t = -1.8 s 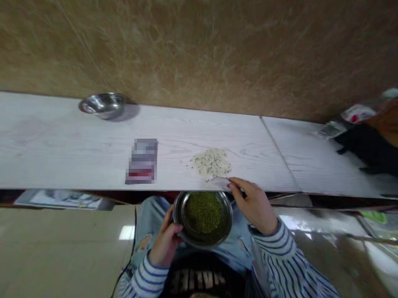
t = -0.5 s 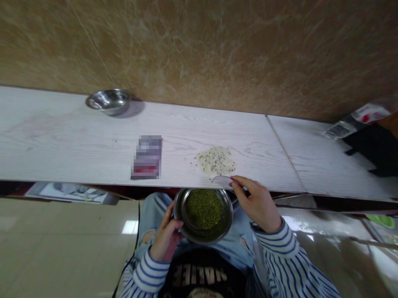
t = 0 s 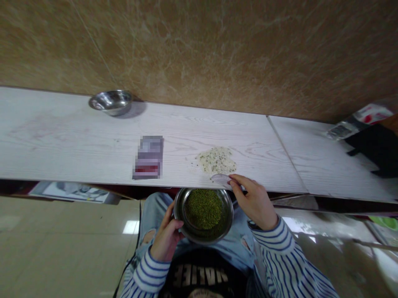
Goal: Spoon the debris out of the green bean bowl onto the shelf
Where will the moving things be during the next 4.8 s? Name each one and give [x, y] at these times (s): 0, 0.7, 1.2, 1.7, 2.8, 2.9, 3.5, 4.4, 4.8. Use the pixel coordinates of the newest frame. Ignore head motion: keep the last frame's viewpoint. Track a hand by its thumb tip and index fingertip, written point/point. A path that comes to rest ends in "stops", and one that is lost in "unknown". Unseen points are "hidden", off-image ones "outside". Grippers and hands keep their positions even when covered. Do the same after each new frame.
small clear plastic scraper: [221, 180] [217, 181] [211, 190] [241, 181] [221, 152] [222, 147] [220, 158] [223, 172] [228, 175]
right hand: [233, 182]/[227, 176] [229, 183]/[222, 177] [221, 192]/[213, 188] [251, 187]/[248, 180] [230, 151]/[225, 149] [231, 147]/[227, 144] [229, 158]/[223, 155] [235, 173]/[228, 170] [240, 180]/[233, 175]

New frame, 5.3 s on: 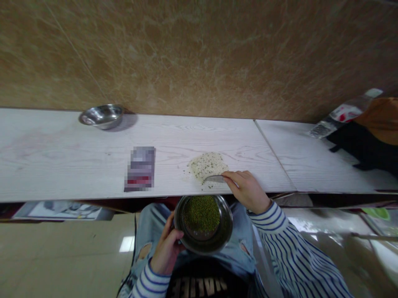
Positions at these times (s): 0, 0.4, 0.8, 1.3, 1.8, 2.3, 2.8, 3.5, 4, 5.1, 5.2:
small clear plastic scraper: [215, 179] [215, 183] [210, 180] [212, 175] [214, 181] [204, 190] [207, 173] [212, 177] [216, 179] [223, 186] [223, 186]
right hand: [225, 179]/[221, 175] [226, 184]/[221, 180] [220, 181]/[215, 177] [221, 177]/[216, 173] [223, 183]/[219, 179] [215, 192]/[208, 188] [217, 174]/[212, 170] [222, 180]/[217, 176] [227, 183]/[221, 179] [233, 188]/[228, 184] [234, 189]/[229, 185]

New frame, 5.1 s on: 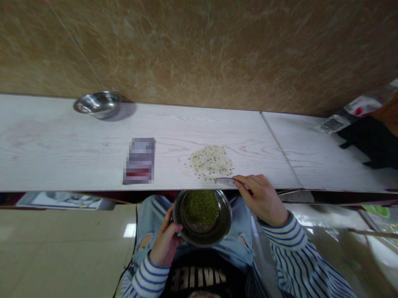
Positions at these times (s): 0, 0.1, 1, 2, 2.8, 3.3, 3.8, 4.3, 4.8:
small clear plastic scraper: [226, 181] [226, 182] [229, 176] [224, 182] [219, 180] [223, 173] [222, 180] [221, 182] [218, 183]
right hand: [237, 184]/[232, 179] [237, 185]/[233, 180] [241, 180]/[236, 175] [236, 183]/[231, 179] [232, 182]/[226, 178] [235, 175]/[229, 170] [234, 181]/[229, 176] [234, 184]/[227, 179] [230, 184]/[224, 180]

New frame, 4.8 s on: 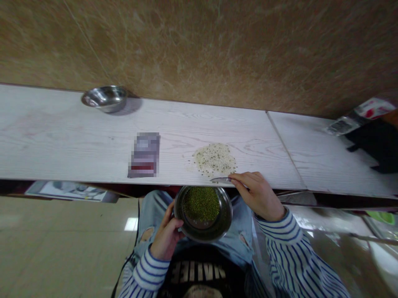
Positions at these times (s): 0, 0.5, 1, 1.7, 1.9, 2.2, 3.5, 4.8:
small clear plastic scraper: [221, 180] [220, 178] [219, 175] [214, 174] [216, 170] [214, 169] [207, 176] [214, 192]
right hand: [233, 182]/[228, 177] [232, 179]/[226, 175] [231, 177]/[225, 173] [225, 176]/[220, 171] [227, 173]/[222, 168] [226, 172]/[221, 168] [219, 177]/[212, 175] [222, 198]/[216, 192]

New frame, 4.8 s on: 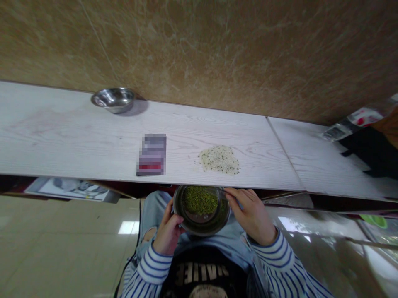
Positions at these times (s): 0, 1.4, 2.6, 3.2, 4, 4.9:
small clear plastic scraper: [221, 190] [243, 179] [212, 157] [221, 152] [216, 150] [210, 166]
right hand: [229, 196]/[222, 191] [253, 187]/[250, 181] [216, 161]/[217, 158] [227, 156]/[228, 152] [222, 151]/[220, 151] [221, 168]/[217, 169]

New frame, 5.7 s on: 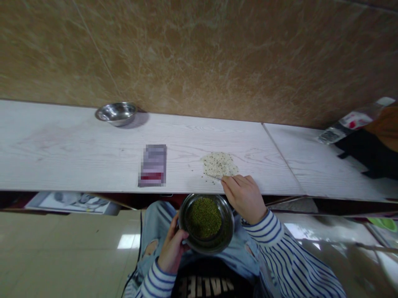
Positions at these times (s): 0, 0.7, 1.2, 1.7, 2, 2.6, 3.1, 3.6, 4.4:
steel bowl of green mung beans: [206, 223] [208, 222] [205, 222] [199, 217] [198, 216] [194, 214] [205, 215] [201, 214] [186, 213]
small clear plastic scraper: [215, 177] [211, 181] [209, 177] [203, 174] [198, 169] [198, 177] [206, 178] [201, 179] [191, 194]
left hand: [187, 231]/[180, 212] [188, 231]/[183, 212] [185, 231]/[180, 211] [180, 224]/[174, 205] [178, 224]/[172, 205] [174, 221]/[168, 202] [186, 221]/[181, 200] [181, 220]/[176, 199] [167, 223]/[161, 202]
right hand: [224, 183]/[222, 183] [220, 186]/[219, 185] [216, 181]/[216, 180] [211, 179]/[211, 178] [205, 173]/[206, 170] [207, 179]/[206, 177] [214, 181]/[214, 179] [210, 183]/[209, 180] [201, 195]/[197, 194]

